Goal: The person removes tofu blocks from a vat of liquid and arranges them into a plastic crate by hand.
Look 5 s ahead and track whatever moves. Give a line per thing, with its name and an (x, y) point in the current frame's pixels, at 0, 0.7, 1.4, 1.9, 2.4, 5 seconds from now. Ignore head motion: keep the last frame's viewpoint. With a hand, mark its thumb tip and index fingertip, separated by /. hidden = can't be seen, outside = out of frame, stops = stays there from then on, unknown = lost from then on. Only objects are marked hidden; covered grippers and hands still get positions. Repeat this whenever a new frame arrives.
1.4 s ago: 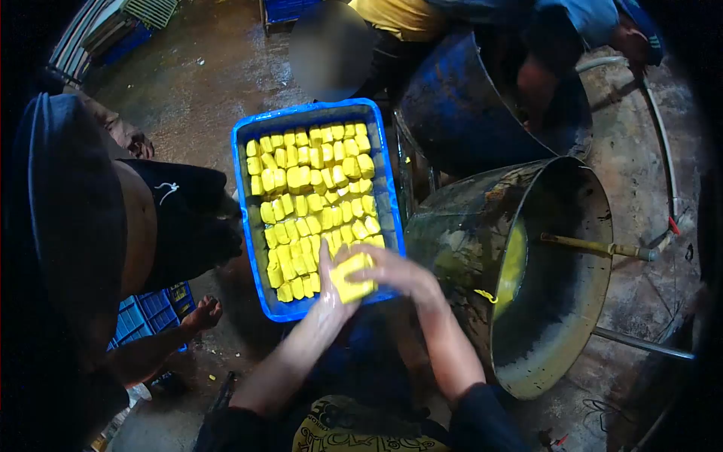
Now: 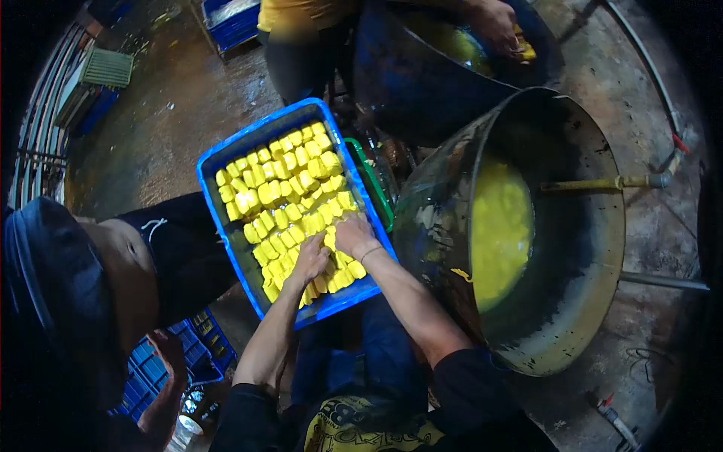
blue plastic crate of tofu: (294, 212) (294, 212) (294, 212) (294, 212) (300, 210) (290, 195)
left hand: (326, 250)/(323, 232) (494, 183)/(487, 146) (391, 358)/(385, 322) (293, 414)/(291, 408) (250, 413)/(241, 406) (255, 128)/(259, 128)
right hand: (340, 236)/(339, 224) (573, 341)/(568, 329) (580, 364)/(576, 347) (423, 358)/(428, 346) (322, 298)/(332, 291) (308, 251)/(315, 264)

